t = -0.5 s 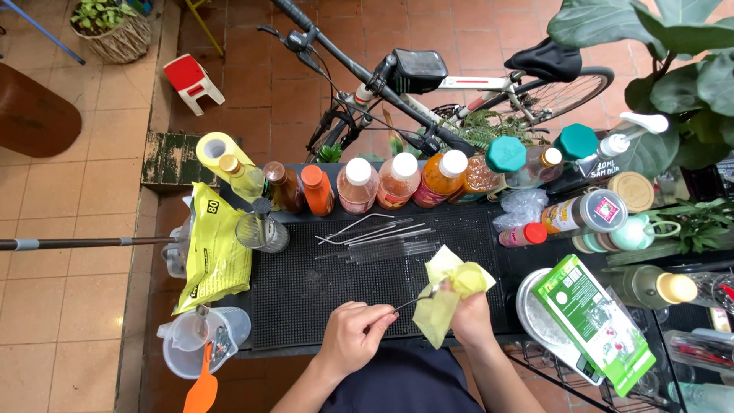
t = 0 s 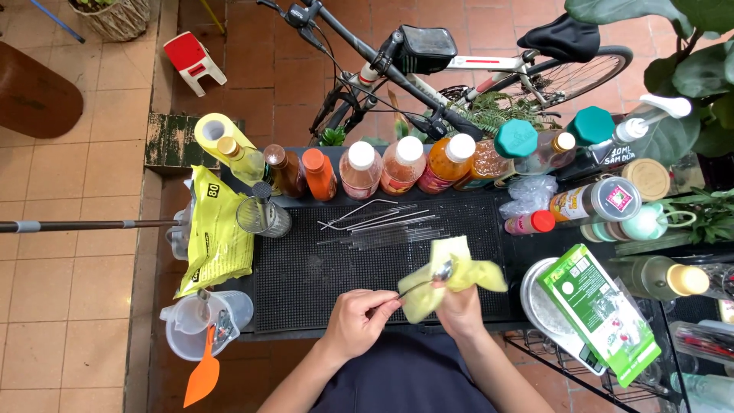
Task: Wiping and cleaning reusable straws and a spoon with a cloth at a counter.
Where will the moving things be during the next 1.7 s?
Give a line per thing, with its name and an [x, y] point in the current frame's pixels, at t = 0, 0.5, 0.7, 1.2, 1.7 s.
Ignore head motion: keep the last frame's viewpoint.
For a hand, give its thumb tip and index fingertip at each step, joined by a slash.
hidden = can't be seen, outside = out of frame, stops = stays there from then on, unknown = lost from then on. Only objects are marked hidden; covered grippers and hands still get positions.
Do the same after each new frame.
metal spoon: [417, 286] [409, 292] [401, 270] [406, 279] [406, 285]
yellow cloth: [450, 276] [423, 287] [435, 280] [434, 262] [446, 260]
left hand: [398, 302]/[398, 299] [385, 295]/[400, 315] [375, 288]/[390, 307] [389, 305]/[395, 305] [392, 306]/[395, 296]
right hand: [435, 281]/[438, 261] [451, 265]/[406, 267] [456, 260]/[422, 257] [451, 264]/[424, 252] [455, 253]/[438, 244]

